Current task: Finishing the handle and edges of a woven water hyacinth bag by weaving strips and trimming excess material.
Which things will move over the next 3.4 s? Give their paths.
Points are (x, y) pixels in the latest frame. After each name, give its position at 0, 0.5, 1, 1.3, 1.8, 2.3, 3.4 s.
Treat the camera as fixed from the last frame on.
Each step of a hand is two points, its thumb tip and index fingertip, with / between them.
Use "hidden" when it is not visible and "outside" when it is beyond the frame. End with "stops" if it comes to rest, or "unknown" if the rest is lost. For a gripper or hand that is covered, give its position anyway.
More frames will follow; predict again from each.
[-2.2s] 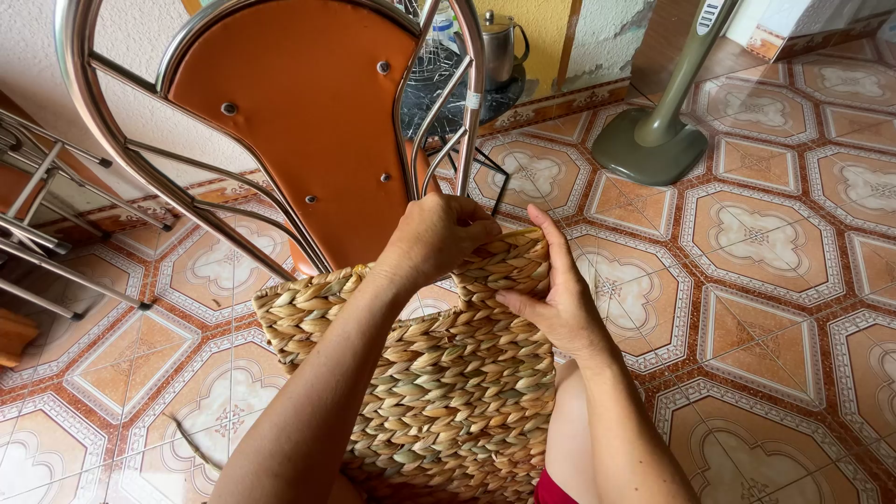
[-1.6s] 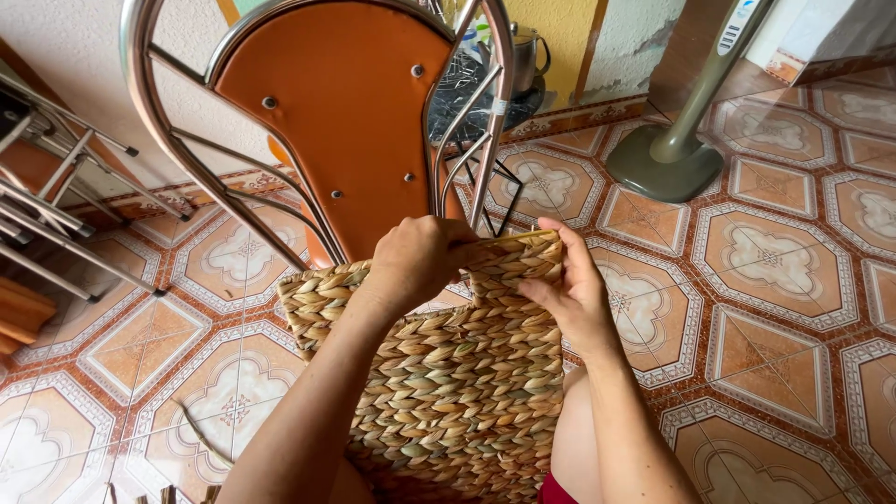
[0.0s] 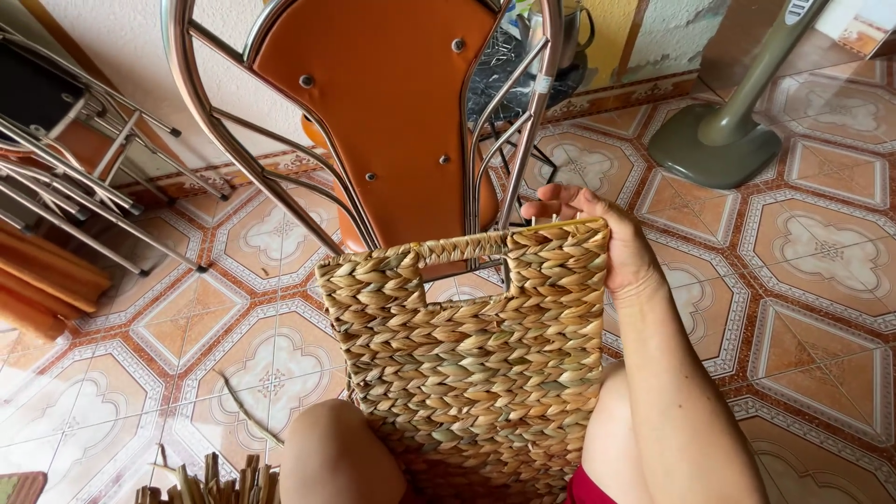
woven water hyacinth bag: (473, 357) (477, 359) (476, 364) (478, 366) (486, 373) stops
long dried hyacinth strip: hidden hidden (192, 398) (418, 258) (388, 358) (544, 253) (506, 336)
right hand: (584, 196)/(546, 196) (590, 192)/(548, 196) (592, 188)/(561, 193) (616, 213)/(608, 204) (520, 258)/(513, 243) (765, 183)/(751, 175) (506, 291)/(505, 279)

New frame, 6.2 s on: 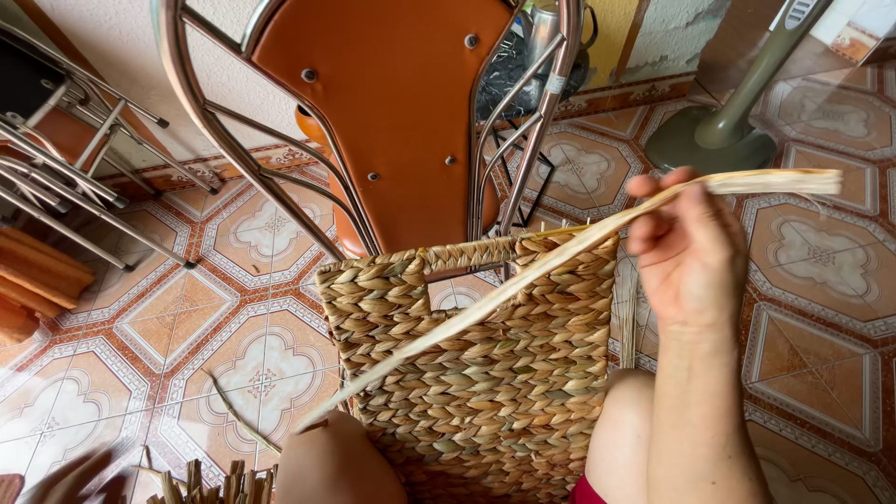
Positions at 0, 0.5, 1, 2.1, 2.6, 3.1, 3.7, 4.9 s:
woven water hyacinth bag: (476, 371) (486, 369) (490, 327) (471, 345) (457, 345) stops
long dried hyacinth strip: (539, 269) (542, 232) (550, 209) (530, 209) (464, 62) (501, 118) (458, 170) (503, 296)
dark metal scissors: hidden hidden hidden (631, 242) (575, 357) (544, 353) (547, 385) (523, 251)
right hand: (707, 187)/(685, 182) (680, 165)/(665, 155) (567, 216)/(570, 219) (633, 263)/(634, 241) (572, 377)/(561, 311) (539, 381)/(521, 321) (537, 425)/(518, 373) (500, 280)/(510, 241)

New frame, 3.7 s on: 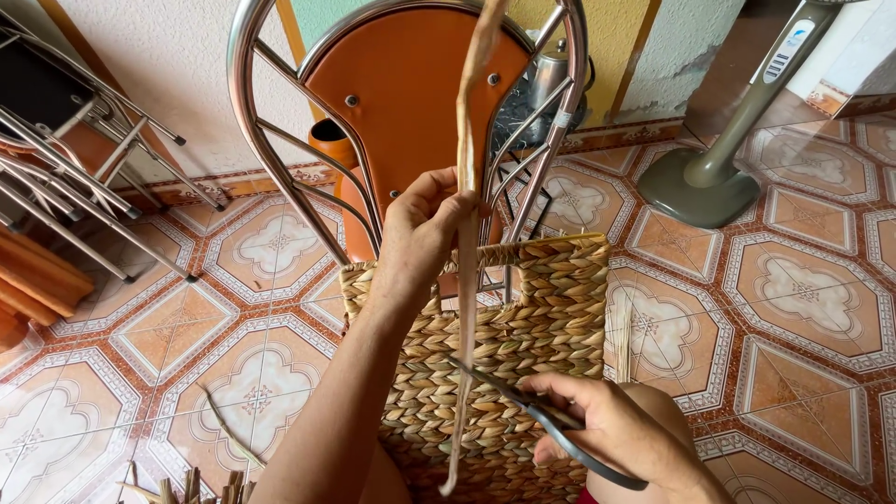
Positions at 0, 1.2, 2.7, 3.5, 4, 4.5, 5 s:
woven water hyacinth bag: (483, 371) (483, 371) (483, 371) (483, 371) (483, 371) (491, 350) (519, 308)
long dried hyacinth strip: (468, 210) (503, 328) (485, 365) (493, 383) (478, 379) (468, 361) (494, 330)
dark metal scissors: (543, 417) (524, 287) (513, 353) (515, 346) (612, 320) hidden hidden
left hand: (464, 191)/(470, 185) (512, 372)/(523, 376) (453, 297)/(457, 300) (466, 304)/(467, 309) (481, 311)/(473, 313) (512, 276)/(496, 271) (530, 255)/(514, 252)
right hand: (533, 456)/(515, 405) (502, 312)/(512, 277) (481, 394)/(502, 324) (491, 387)/(499, 325) (593, 330)/(580, 296) (583, 319)/(584, 311) (566, 300)/(564, 294)

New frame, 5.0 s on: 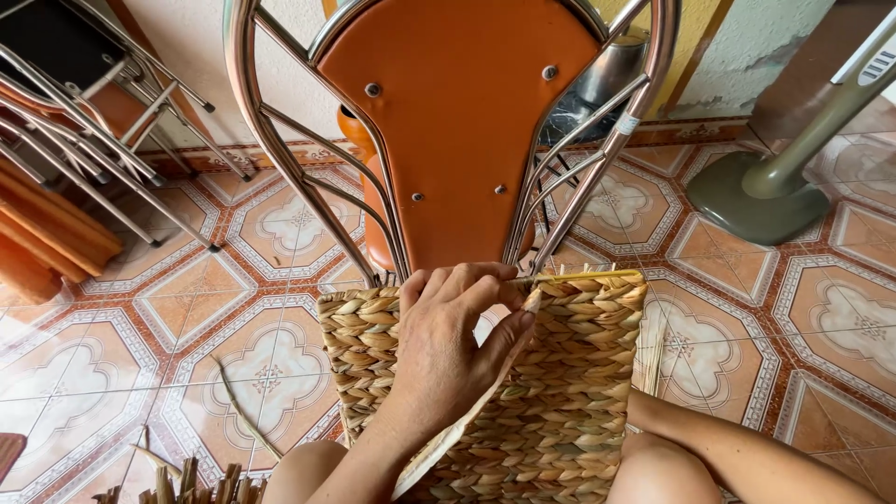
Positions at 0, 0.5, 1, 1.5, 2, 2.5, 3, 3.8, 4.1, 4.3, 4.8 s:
woven water hyacinth bag: (501, 399) (511, 404) (489, 467) (485, 459) (473, 449) (483, 470) (481, 475) (496, 454) stops
long dried hyacinth strip: (473, 406) (492, 408) (527, 440) (584, 414) (595, 414) (624, 472) (653, 492) outside outside (625, 475) (601, 470)
left hand: (530, 317)/(511, 308) (535, 317)/(516, 307) (619, 354)/(596, 320) (548, 418)/(532, 402) (534, 406)/(526, 391) (555, 323)/(549, 308) (546, 328)/(546, 316) (545, 313)/(556, 314) (558, 328)/(566, 325) (559, 329)/(565, 327) (560, 323)/(556, 325)
right hand: (581, 323)/(580, 315) (584, 320)/(580, 311) (591, 360)/(580, 349) (715, 421)/(697, 421) (594, 420)/(576, 392) (623, 375)/(612, 360) (619, 375)/(622, 340) (564, 380)/(573, 338) (568, 378)/(571, 343) (569, 372)/(579, 346) (563, 340)/(590, 346)

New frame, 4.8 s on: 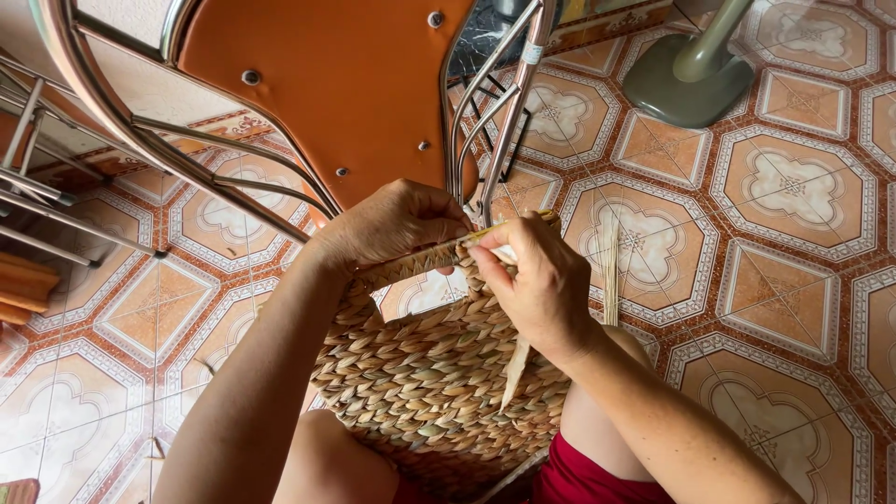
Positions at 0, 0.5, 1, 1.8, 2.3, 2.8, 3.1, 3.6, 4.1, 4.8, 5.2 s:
woven water hyacinth bag: (431, 361) (435, 360) (432, 363) (441, 359) (445, 361) (453, 361) stops
long dried hyacinth strip: (521, 347) (510, 352) (517, 339) (515, 312) (462, 323) (456, 319) (475, 326) (480, 321) (465, 322) stops
left hand: (468, 233)/(470, 236) (464, 230)/(466, 236) (453, 228)/(452, 237) (436, 220)/(429, 213) (455, 260)/(441, 250) (460, 258)/(427, 246) (455, 268)/(431, 252) (454, 277)/(437, 254) (450, 261)/(437, 255) (441, 272)/(420, 248) (440, 275)/(424, 249)
right hand: (474, 248)/(495, 247) (469, 249)/(482, 244) (489, 249)/(495, 240) (458, 218)/(446, 224) (447, 196)/(442, 205) (456, 236)/(442, 239) (455, 249)/(441, 255) (472, 244)/(440, 257) (457, 226)/(448, 228) (453, 237)/(432, 235) (453, 247)/(440, 236)

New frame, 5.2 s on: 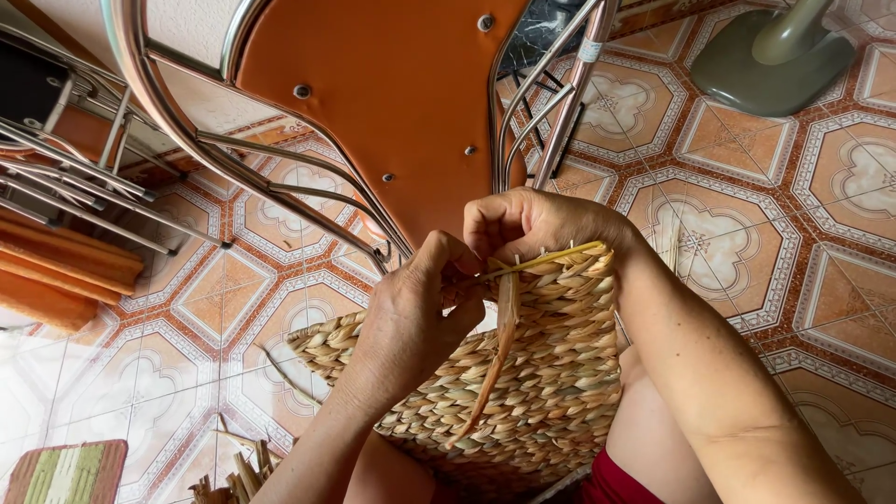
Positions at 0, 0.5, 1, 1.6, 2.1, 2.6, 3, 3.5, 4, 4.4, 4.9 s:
woven water hyacinth bag: (493, 381) (493, 388) (488, 385) (485, 384) (487, 382) (471, 383) (463, 387) (464, 386) (472, 376) (471, 376) (479, 375)
long dried hyacinth strip: (501, 350) (501, 359) (497, 345) (492, 360) (506, 346) (502, 351) (662, 373) (662, 426) (462, 96) (514, 102) (531, 142)
left hand: (478, 298)/(461, 270) (478, 304)/(464, 279) (469, 297)/(456, 276) (475, 303)/(470, 289) (476, 303)/(465, 288) (468, 281)/(465, 272) (471, 284)/(464, 271) (482, 258)/(482, 253) (483, 257)/(483, 257) (491, 260)/(488, 261) (504, 265)/(497, 268)
right hand: (492, 268)/(479, 254) (492, 273)/(478, 263) (497, 253)/(470, 264) (490, 261)/(468, 258) (496, 230)/(484, 227) (506, 301)/(497, 298) (543, 295)/(529, 289) (512, 317)/(493, 328) (461, 86)/(460, 24) (518, 65)/(509, 58) (554, 120)/(539, 145)

